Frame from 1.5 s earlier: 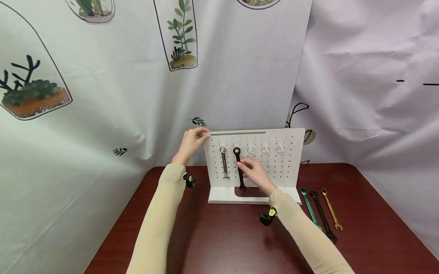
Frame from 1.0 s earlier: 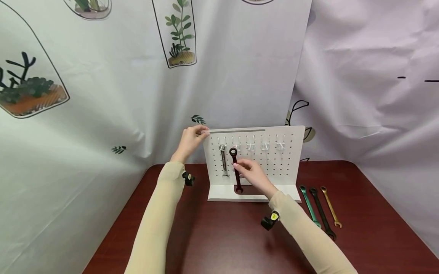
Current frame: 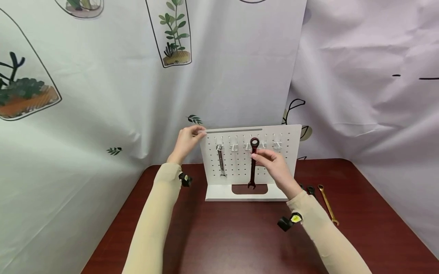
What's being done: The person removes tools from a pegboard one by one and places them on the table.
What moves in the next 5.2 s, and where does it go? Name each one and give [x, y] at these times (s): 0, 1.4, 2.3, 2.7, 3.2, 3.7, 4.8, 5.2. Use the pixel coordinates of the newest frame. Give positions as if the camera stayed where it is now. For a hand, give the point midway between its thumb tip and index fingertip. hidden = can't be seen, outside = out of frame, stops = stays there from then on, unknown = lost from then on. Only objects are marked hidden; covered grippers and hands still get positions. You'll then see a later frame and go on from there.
red combination wrench: [253, 163] [316, 145] [340, 160] [343, 174] [346, 188] [345, 199] [340, 211] [339, 211]
right hand: [251, 155] [317, 137] [341, 149] [339, 162] [344, 177] [344, 186] [334, 199] [333, 200]

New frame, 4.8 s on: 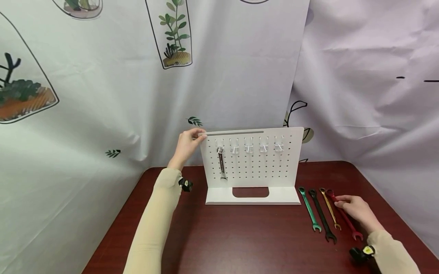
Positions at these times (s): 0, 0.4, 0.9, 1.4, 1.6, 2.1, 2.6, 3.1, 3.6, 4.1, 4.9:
right hand: [337, 203] [336, 203] [336, 203] [338, 205] [339, 206] [339, 207] [339, 201] [321, 190] [293, 182] [268, 177] [238, 173]

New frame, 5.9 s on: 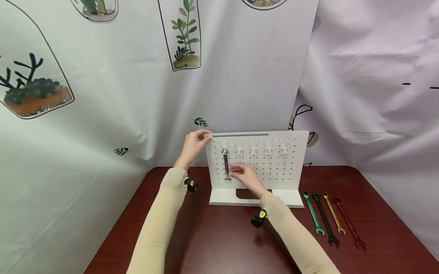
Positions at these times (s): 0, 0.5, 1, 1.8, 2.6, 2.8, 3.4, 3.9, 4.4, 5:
silver combination wrench: [226, 164] [225, 165] [224, 169] [225, 171] [224, 170] [223, 170] [225, 169] [234, 165] [247, 159] [270, 153]
right hand: [226, 171] [223, 166] [220, 169] [221, 173] [219, 172] [218, 172] [220, 171] [229, 166] [243, 161] [267, 154]

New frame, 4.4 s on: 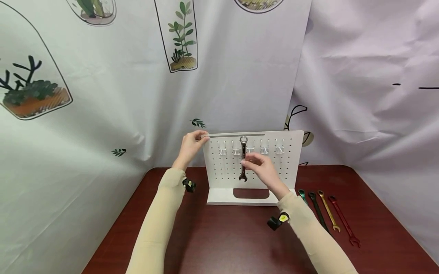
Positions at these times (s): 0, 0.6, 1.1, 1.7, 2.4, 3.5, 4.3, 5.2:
silver combination wrench: [244, 159] [265, 153] [287, 149] [311, 148] [337, 155] hidden hidden [362, 211]
right hand: [240, 161] [263, 153] [286, 149] [310, 148] [337, 153] unknown

